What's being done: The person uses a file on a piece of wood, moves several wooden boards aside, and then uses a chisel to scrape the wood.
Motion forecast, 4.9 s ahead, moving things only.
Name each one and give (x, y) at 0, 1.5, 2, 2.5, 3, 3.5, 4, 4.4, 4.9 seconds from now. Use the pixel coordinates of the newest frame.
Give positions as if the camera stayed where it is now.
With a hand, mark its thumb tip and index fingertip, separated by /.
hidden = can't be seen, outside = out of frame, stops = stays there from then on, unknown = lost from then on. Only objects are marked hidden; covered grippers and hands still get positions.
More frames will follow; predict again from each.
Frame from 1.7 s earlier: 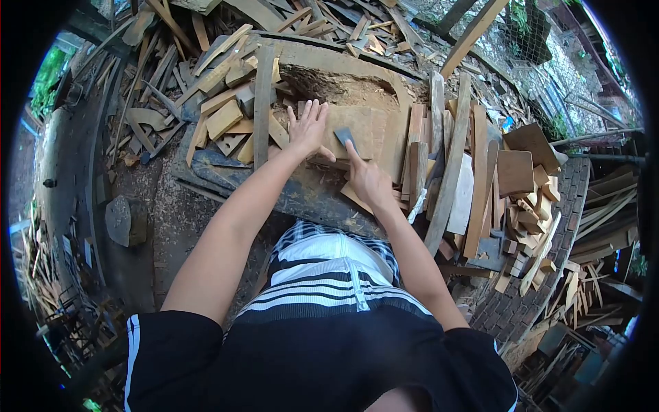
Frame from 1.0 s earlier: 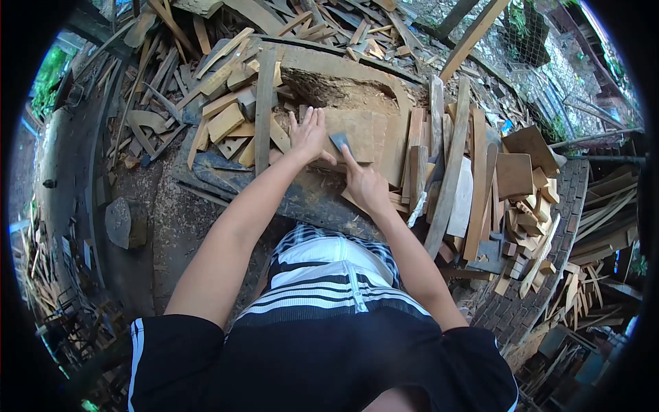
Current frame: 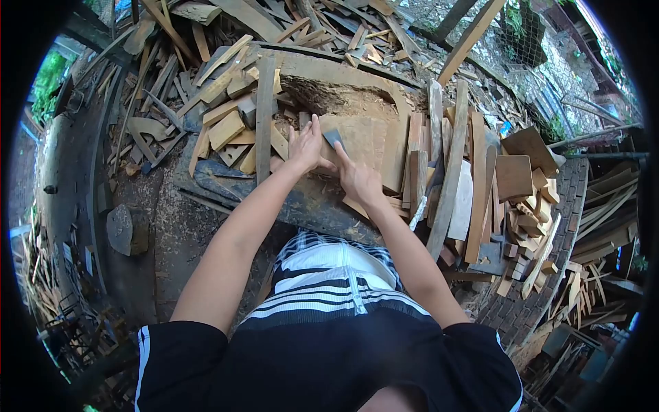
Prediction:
wide chisel with dark wooden handle: (341, 151) (364, 165) (376, 166) (379, 170) (378, 160) (378, 159) (370, 152) (369, 163) (366, 154)
left hand: (332, 171)/(311, 113) (330, 175)/(322, 115) (328, 173)/(338, 117) stops
right hand: (342, 166)/(339, 141) (366, 177)/(361, 154) (375, 181)/(373, 158) (379, 180)/(377, 158) (377, 169)/(376, 150) (378, 172)/(377, 151) (369, 168)/(367, 145) (369, 176)/(367, 152) (366, 169)/(363, 147)

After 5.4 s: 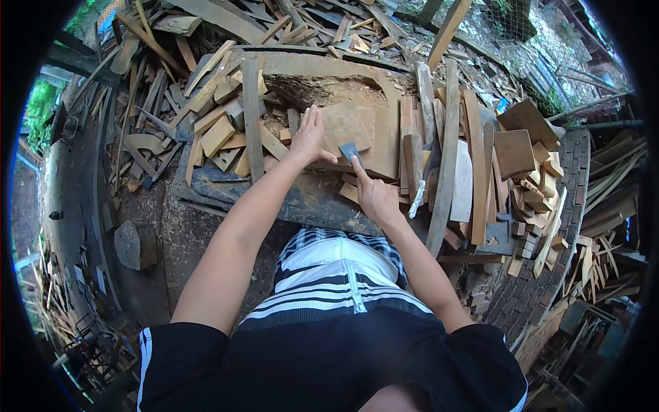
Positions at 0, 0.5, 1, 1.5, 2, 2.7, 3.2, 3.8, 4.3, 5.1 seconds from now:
wide chisel with dark wooden handle: (356, 164) (352, 159) (364, 157) (365, 151) (357, 137) (353, 141) (347, 143) (354, 163) (350, 160) (343, 129)
right hand: (360, 180)/(356, 155) (354, 174)/(351, 150) (365, 171)/(361, 147) (369, 167)/(363, 143) (360, 153)/(355, 130) (355, 156)/(351, 133) (351, 160)/(346, 135) (356, 177)/(351, 152) (354, 173)/(348, 150) (347, 144)/(340, 120)

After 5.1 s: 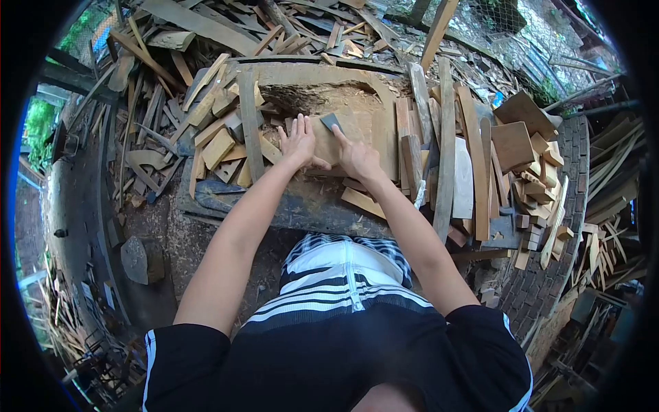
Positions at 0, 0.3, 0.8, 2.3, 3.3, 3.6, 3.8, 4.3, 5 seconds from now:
wide chisel with dark wooden handle: (340, 135) (362, 161) (366, 143) (374, 153) (359, 158) (354, 154) (356, 157) (351, 150) (349, 153)
left hand: (325, 171)/(303, 115) (313, 174)/(316, 116) (332, 176)/(325, 116) unknown
right hand: (345, 149)/(336, 126) (366, 177)/(361, 155) (369, 160)/(365, 139) (376, 166)/(371, 143) (363, 173)/(356, 152) (358, 166)/(350, 145) (363, 173)/(354, 151) (359, 167)/(349, 145) (354, 167)/(346, 144)

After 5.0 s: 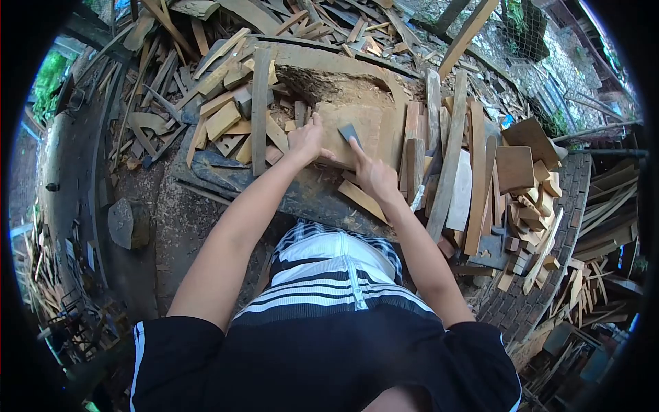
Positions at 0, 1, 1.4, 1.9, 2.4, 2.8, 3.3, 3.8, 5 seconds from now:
wide chisel with dark wooden handle: (355, 145) (352, 151) (343, 134) (337, 125) (337, 124) (343, 138) (332, 136) (332, 126) (355, 143)
left hand: (330, 162)/(311, 112) (331, 159)/(312, 118) (331, 160)/(310, 117) (329, 158)/(311, 117) (330, 161)/(310, 116) (327, 156)/(310, 121) (323, 155)/(311, 131) (323, 155)/(310, 132) (338, 159)/(312, 114)
right hand: (358, 159)/(353, 135) (353, 166)/(349, 142) (346, 152)/(341, 126) (340, 142)/(337, 119) (340, 142)/(336, 119) (347, 157)/(343, 134) (338, 155)/(332, 129) (338, 142)/(330, 118) (355, 158)/(352, 135)

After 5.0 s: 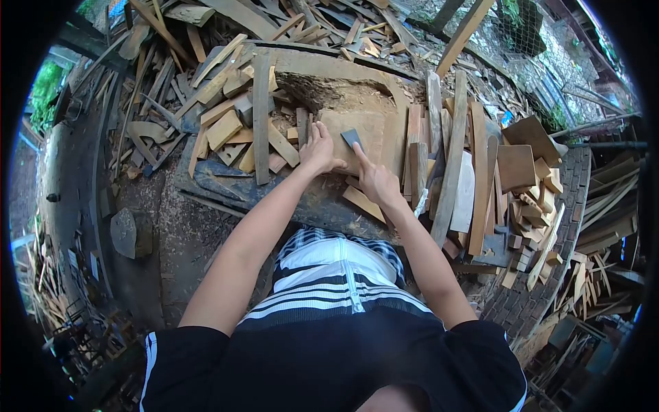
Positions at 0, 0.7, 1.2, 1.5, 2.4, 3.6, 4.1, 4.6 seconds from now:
wide chisel with dark wooden handle: (359, 150) (374, 140) (382, 149) (379, 142) (386, 149) (378, 153) (375, 166) (378, 166)
left hand: (342, 167)/(315, 122) (342, 168)/(325, 117) (342, 168)/(324, 118) (342, 167)/(325, 117) (342, 167)/(325, 117) (342, 167)/(325, 116) (343, 168)/(325, 118) (353, 159)/(344, 110)
right hand: (360, 166)/(356, 143) (375, 154)/(374, 133) (382, 162)/(380, 142) (381, 157)/(378, 134) (389, 163)/(383, 140) (375, 164)/(377, 143) (372, 178)/(375, 156) (376, 177)/(380, 156)

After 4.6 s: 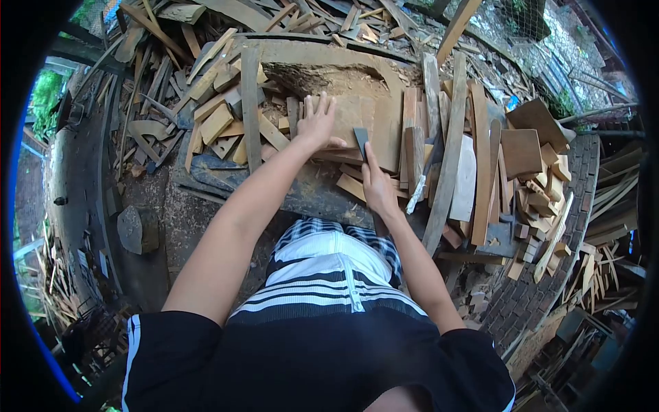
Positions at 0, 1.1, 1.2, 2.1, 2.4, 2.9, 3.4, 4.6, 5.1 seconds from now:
wide chisel with dark wooden handle: (367, 152) (370, 122) (370, 139) (370, 154) (373, 160) (370, 146) (369, 147) (366, 124) (367, 134)
right hand: (365, 164)/(369, 142) (369, 134)/(370, 118) (370, 148)/(371, 131) (371, 164)/(372, 151) (372, 172)/(374, 155) (369, 152)/(369, 136) (368, 152)/(368, 134) (365, 129)/(366, 113) (365, 138)/(367, 123)

